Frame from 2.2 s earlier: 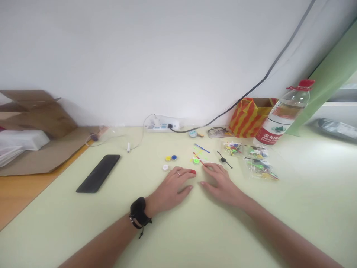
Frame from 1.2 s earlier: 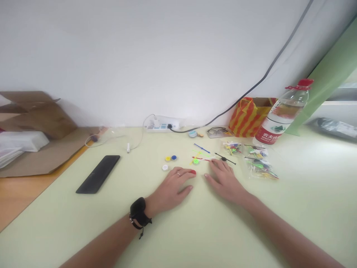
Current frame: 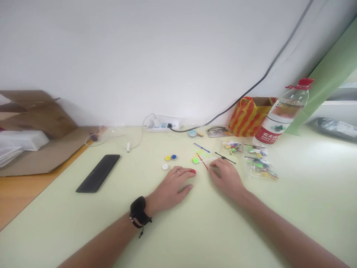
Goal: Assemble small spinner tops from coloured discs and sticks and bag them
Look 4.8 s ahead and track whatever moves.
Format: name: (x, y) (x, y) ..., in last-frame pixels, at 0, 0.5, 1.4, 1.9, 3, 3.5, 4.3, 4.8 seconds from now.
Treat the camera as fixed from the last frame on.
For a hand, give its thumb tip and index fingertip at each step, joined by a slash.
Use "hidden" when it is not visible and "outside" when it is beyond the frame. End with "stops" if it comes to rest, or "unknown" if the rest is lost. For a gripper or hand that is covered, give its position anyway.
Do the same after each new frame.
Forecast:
red spinner stick: (202, 162) (205, 163) (202, 161) (210, 148) (198, 172) (197, 175) (193, 176) (194, 176)
white spinner stick: (208, 159) (206, 164) (207, 163) hidden (216, 162) stops
left hand: (191, 186)/(199, 176) (192, 186)/(199, 176) (191, 186)/(199, 176) (191, 186)/(198, 177) (189, 182)/(195, 175) (189, 183)/(197, 175) (192, 182)/(193, 166) (182, 170)/(185, 162)
right hand: (211, 169)/(211, 170) (215, 168)/(211, 168) (215, 169)/(205, 161) (217, 157)/(216, 153) (205, 170)/(205, 173) (203, 177)/(201, 180) (205, 170)/(203, 164) (211, 166)/(212, 183)

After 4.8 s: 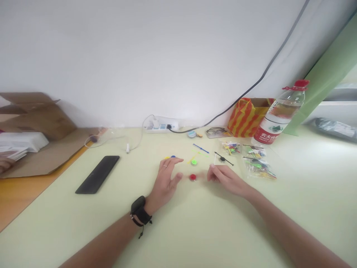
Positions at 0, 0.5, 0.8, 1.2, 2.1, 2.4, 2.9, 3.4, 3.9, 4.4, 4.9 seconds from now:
green disc: (194, 162) (194, 162) (194, 162) (194, 162) (194, 162) (194, 162) (194, 162) (194, 162) (193, 161) (199, 152) (198, 148)
green spinner stick: (199, 153) (199, 153) (199, 153) (199, 153) (199, 153) (199, 153) (198, 152) (207, 146) (194, 157) (196, 153) (195, 148)
left hand: (182, 171)/(185, 163) (164, 158)/(166, 154) (156, 161)/(159, 156) (161, 168)/(162, 165) (157, 122)/(167, 135) (155, 124)/(158, 116) (158, 132)/(157, 122) (152, 135)/(157, 124) (151, 130)/(153, 117) (155, 131)/(162, 129) (167, 138)/(171, 148)
right hand: (210, 166)/(211, 184) (223, 166)/(225, 179) (227, 164)/(222, 165) (235, 165)/(229, 163) (210, 142)/(207, 142) (206, 152)/(205, 153) (203, 154)/(202, 156) (212, 148)/(207, 147) (197, 161)/(197, 162) (198, 156)/(197, 158) (195, 151)/(196, 151)

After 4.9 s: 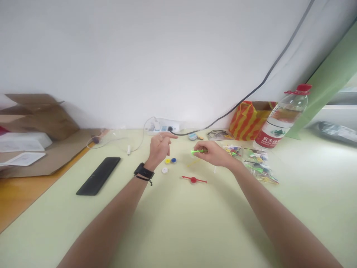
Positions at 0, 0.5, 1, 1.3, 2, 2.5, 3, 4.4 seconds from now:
red spinner stick: (194, 179) (194, 179) (194, 179) (209, 168) hidden hidden hidden hidden
red disc: (194, 180) (194, 180) (194, 180) (206, 167) hidden hidden hidden hidden
green disc: (200, 151) (191, 152) (183, 155) (183, 156) (186, 156) (188, 159) (186, 154) (184, 147)
green spinner stick: (196, 152) (190, 154) (191, 171) (202, 160) (186, 154) (188, 158) (189, 155) (184, 147)
left hand: (168, 140)/(172, 150) (191, 148)/(193, 151) (185, 154)/(187, 153) (186, 156)/(187, 155) (184, 143)/(190, 154) (190, 156)/(195, 160) (190, 157)/(190, 155) (185, 147)/(186, 145)
right hand: (196, 154)/(197, 154) (192, 155)/(190, 155) (192, 182)/(200, 175) (205, 166)/(208, 166) (192, 152)/(189, 157) (188, 157)/(190, 154) (191, 154)/(192, 153) (193, 145)/(198, 124)

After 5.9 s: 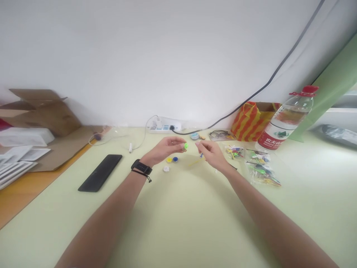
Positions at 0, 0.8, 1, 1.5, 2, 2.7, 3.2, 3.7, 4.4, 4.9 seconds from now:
red spinner stick: hidden (212, 157) (212, 157) (196, 148) (195, 154) stops
red disc: hidden (212, 156) (212, 157) (197, 150) (195, 155) stops
green disc: (186, 146) (178, 136) (172, 132) (176, 140) (186, 151) (190, 153) stops
green spinner stick: (186, 146) (178, 136) (172, 132) (176, 140) (186, 151) (190, 152) stops
yellow disc: (169, 160) (169, 160) (169, 160) (169, 160) hidden hidden (170, 155) (182, 156) (186, 167) (195, 172)
yellow spinner stick: hidden hidden hidden (196, 162) (196, 162) (197, 162) (199, 161) (199, 164) (207, 167) (193, 174)
left hand: (186, 146)/(187, 144) (176, 136)/(177, 136) (169, 134)/(170, 134) (175, 140)/(174, 139) (187, 154)/(184, 154) (172, 161)/(173, 159) (178, 158)/(174, 156) (184, 162)/(184, 157) (194, 170)/(189, 164) (199, 177)/(198, 171)
right hand: (197, 142)/(203, 154) (216, 158)/(211, 159) (217, 157)/(212, 159) (197, 153)/(195, 150) (207, 160)/(202, 161) (203, 164)/(197, 163) (203, 164)/(201, 165) (203, 170)/(202, 171) (206, 167)/(207, 168) (202, 174)/(198, 171)

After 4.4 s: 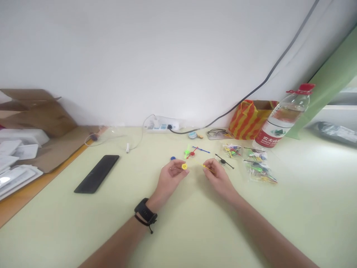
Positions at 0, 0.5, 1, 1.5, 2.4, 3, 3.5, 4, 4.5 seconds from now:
yellow disc: (184, 167) (192, 172) (192, 176) (191, 182) (193, 175) stops
yellow spinner stick: (205, 167) (190, 174) (191, 177) (195, 178) (193, 178) (192, 177) (193, 175) (194, 181) (194, 178)
left hand: (192, 170)/(187, 164) (196, 177)/(196, 171) (196, 180)/(195, 176) (197, 185)/(191, 186) (191, 174)/(193, 171) stops
right hand: (203, 167)/(205, 167) (200, 173)/(196, 171) (199, 178)/(196, 173) (198, 179)/(195, 173) (202, 174)/(200, 157) (201, 173)/(202, 156) (201, 174)/(205, 175) (200, 176)/(201, 156) (203, 172)/(211, 181)

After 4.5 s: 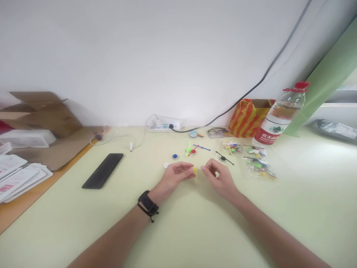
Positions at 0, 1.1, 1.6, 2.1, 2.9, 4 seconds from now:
yellow disc: (195, 170) (194, 170) (193, 169) (192, 168) (189, 166) (197, 155)
yellow spinner stick: (195, 173) (194, 171) (194, 171) (192, 169) (189, 171) (196, 155)
white disc: (166, 165) (166, 165) (166, 165) (166, 165) hidden (181, 166)
white spinner stick: hidden hidden hidden (215, 160) (203, 163) (201, 165)
left hand: (194, 171)/(194, 167) (193, 171)/(194, 166) (192, 168)/(193, 165) (193, 170)/(190, 168) (185, 169)/(190, 168) (182, 167)/(185, 164)
right hand: (203, 167)/(211, 175) (202, 166)/(208, 172) (203, 168)/(203, 169) (214, 168)/(213, 169) (212, 169)/(210, 171) (209, 168)/(203, 167)

